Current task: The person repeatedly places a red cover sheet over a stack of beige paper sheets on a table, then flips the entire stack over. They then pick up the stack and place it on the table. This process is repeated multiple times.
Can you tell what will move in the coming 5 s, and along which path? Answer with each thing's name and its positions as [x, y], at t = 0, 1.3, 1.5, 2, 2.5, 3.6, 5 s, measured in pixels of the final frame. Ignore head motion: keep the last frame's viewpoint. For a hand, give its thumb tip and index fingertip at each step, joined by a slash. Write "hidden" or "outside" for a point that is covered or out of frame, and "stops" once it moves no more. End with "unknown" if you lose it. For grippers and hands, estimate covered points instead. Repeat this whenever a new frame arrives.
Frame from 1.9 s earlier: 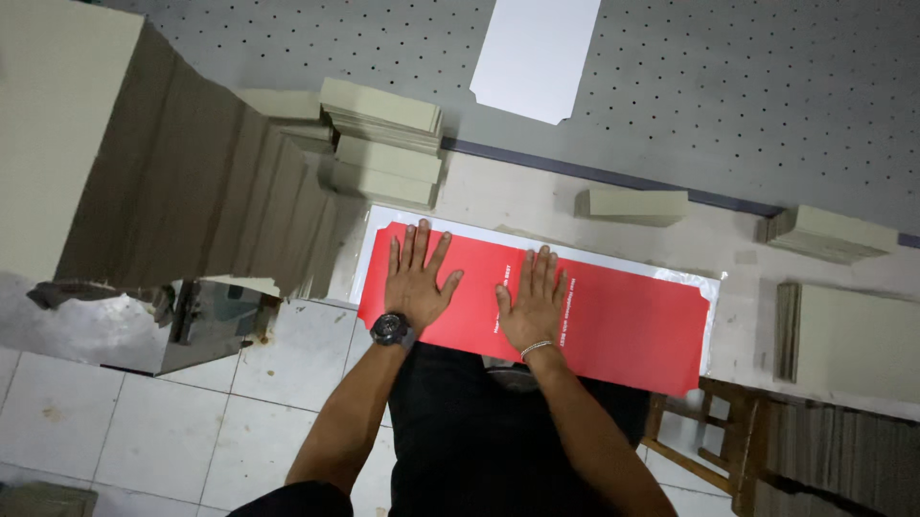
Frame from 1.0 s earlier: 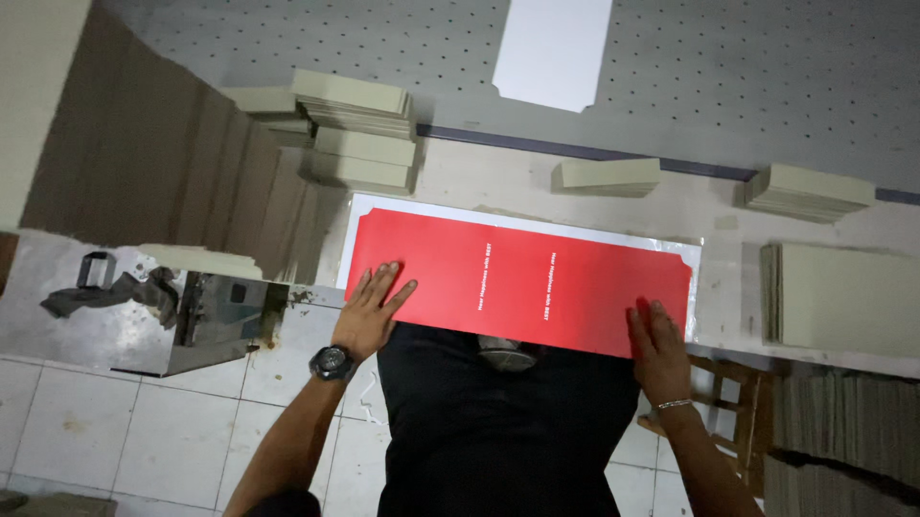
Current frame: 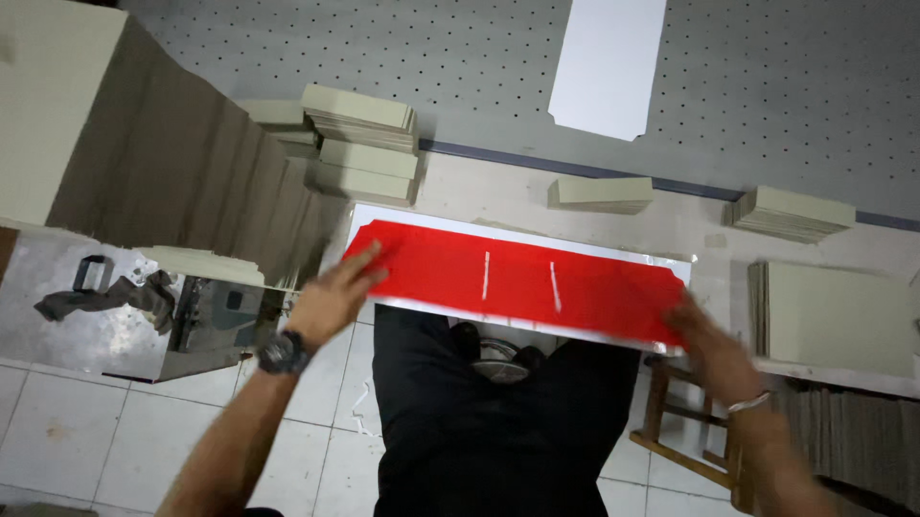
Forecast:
red cover sheet with glued boards: [519, 284] [455, 66] [865, 151] stops
narrow beige spine strip: hidden hidden hidden hidden [557, 196] [498, 302] [511, 296]
narrow beige spine strip: hidden hidden hidden [592, 197] [613, 173] [527, 311] [534, 301]
left hand: [366, 290]/[385, 271] outside outside [538, 169]/[541, 146] [546, 212]/[545, 189] [478, 318]/[475, 321] [516, 306]/[518, 262]
right hand: [671, 358]/[664, 313] [647, 41]/[673, 44] [635, 107]/[647, 96] [611, 209]/[609, 186] [623, 199]/[635, 171] [538, 313]/[541, 317] [543, 301]/[556, 272]

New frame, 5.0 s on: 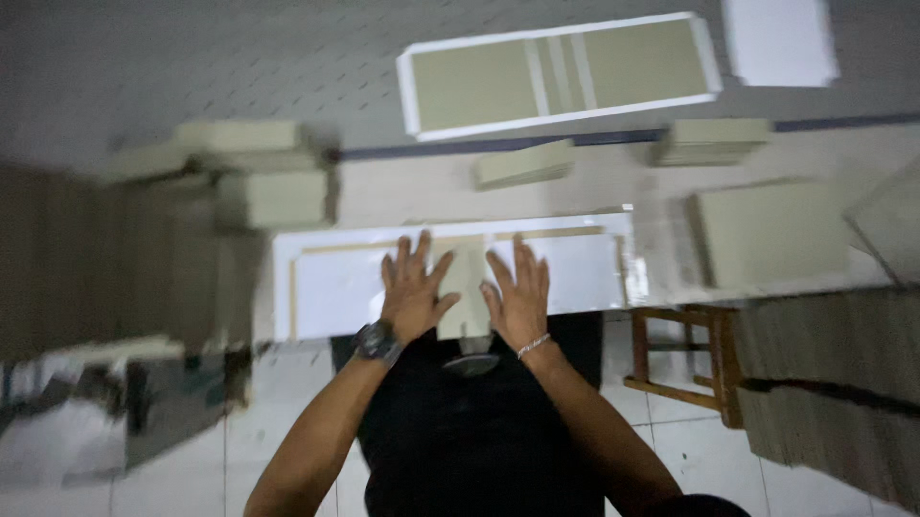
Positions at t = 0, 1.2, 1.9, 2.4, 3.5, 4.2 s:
beige cardboard panel: [776, 233] [776, 229] [775, 223] [795, 220] [466, 336] [437, 369]
beige cardboard panel: hidden hidden hidden hidden [460, 337] [430, 371]
left hand: [462, 296]/[453, 251] [723, 287]/[730, 245] [728, 285]/[729, 255] [761, 246]/[759, 238] [424, 289]/[416, 271] [391, 331]/[378, 325]
right hand: [488, 284]/[492, 252] [738, 309]/[772, 291] [751, 291]/[792, 259] [789, 264]/[782, 229] [511, 318]/[514, 324] [486, 349]/[489, 351]

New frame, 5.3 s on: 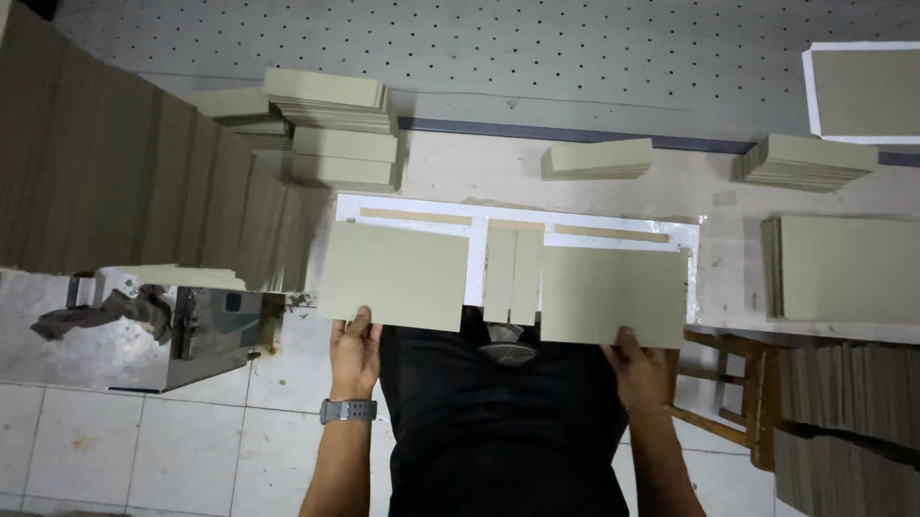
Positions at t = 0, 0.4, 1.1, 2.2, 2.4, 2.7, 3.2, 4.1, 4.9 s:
beige cardboard panel: [394, 277] [410, 274] [415, 271] stops
left hand: [365, 314]/[354, 305] [385, 306]/[378, 309] [388, 298]/[382, 302] [421, 269]/[391, 242] [455, 259]/[429, 228] [467, 257]/[450, 229] [465, 259]/[476, 232] [443, 252]/[444, 228] [457, 255]/[471, 239]
right hand: [629, 330]/[635, 340] [614, 314]/[614, 329] [534, 299]/[547, 283] [574, 262]/[616, 230] [587, 278]/[638, 256] [585, 269]/[617, 252] [572, 269]/[574, 246] [554, 278]/[556, 262] [549, 268]/[547, 247]

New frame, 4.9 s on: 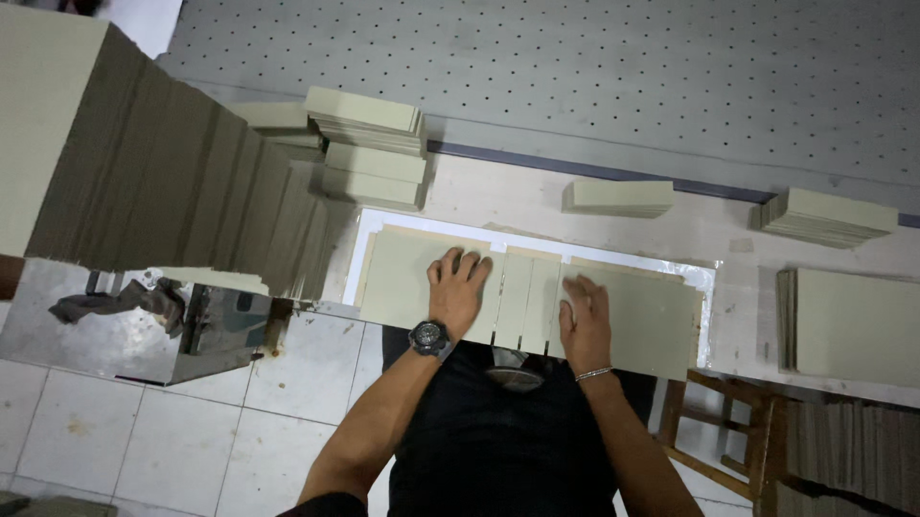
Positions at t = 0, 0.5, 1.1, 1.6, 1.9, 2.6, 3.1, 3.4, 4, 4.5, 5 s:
left hand: [474, 280]/[490, 266] [473, 278]/[483, 262] [446, 251]/[442, 245] [446, 251]/[442, 246] [447, 252]/[442, 247] [445, 251]/[442, 246] [445, 252]/[441, 247] [446, 253]/[440, 248] [444, 250]/[440, 246] [442, 250]/[436, 244] [436, 244]/[432, 240]
right hand: [565, 301]/[564, 281] [565, 302]/[568, 283] [564, 301]/[564, 289] [564, 300]/[563, 290] [564, 298]/[564, 283] [561, 298]/[559, 285] [560, 295]/[558, 289] [560, 296]/[559, 294] [557, 293]/[558, 282] [474, 142]/[478, 107] [386, 103]/[373, 67]

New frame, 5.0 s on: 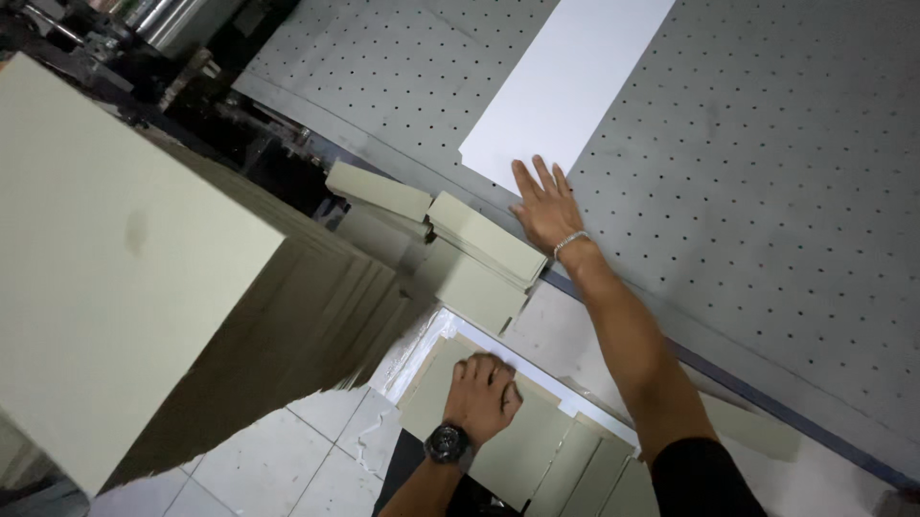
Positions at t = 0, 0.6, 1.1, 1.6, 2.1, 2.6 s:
red cover sheet with white back: [572, 79] [611, 84] [633, 103] [690, 457] outside outside
left hand: [512, 385]/[508, 374] [511, 386]/[510, 374] [507, 387]/[509, 381] [558, 392]/[544, 372] [591, 403]/[615, 370] [487, 381]/[477, 358]
right hand: [514, 206]/[515, 165] [503, 213]/[507, 171] [626, 190]/[603, 152] [882, 469]/[916, 441] unknown

